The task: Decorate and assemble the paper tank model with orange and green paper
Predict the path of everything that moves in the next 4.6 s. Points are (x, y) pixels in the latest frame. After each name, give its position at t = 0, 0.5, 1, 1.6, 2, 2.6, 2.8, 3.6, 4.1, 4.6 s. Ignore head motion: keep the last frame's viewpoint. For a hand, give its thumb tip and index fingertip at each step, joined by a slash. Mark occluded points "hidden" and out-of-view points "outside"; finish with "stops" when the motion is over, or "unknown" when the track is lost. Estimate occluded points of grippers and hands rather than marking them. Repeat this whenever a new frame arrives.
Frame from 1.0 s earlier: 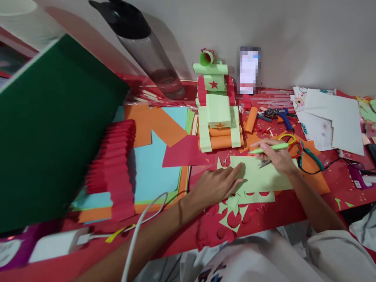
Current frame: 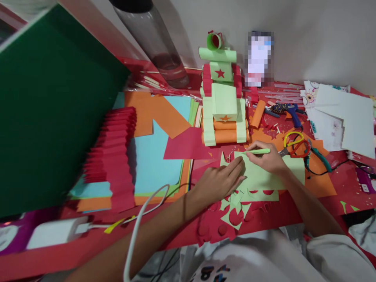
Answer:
left hand: (243, 177)/(242, 166) (243, 176)/(241, 166) (242, 173)/(242, 165) (229, 170)/(242, 162) (223, 170)/(242, 162) (225, 168)/(242, 161) (226, 168)/(242, 160) (228, 167)/(239, 160) (230, 165)/(235, 158) (230, 164)/(236, 159)
right hand: (246, 153)/(248, 154) (248, 154)/(250, 154) (250, 155)/(252, 155) (251, 157)/(253, 157) (251, 158)/(253, 159) (251, 160)/(252, 160) (250, 160)/(252, 161) (247, 161)/(249, 162) (245, 163)/(244, 161) (244, 162)/(242, 160)

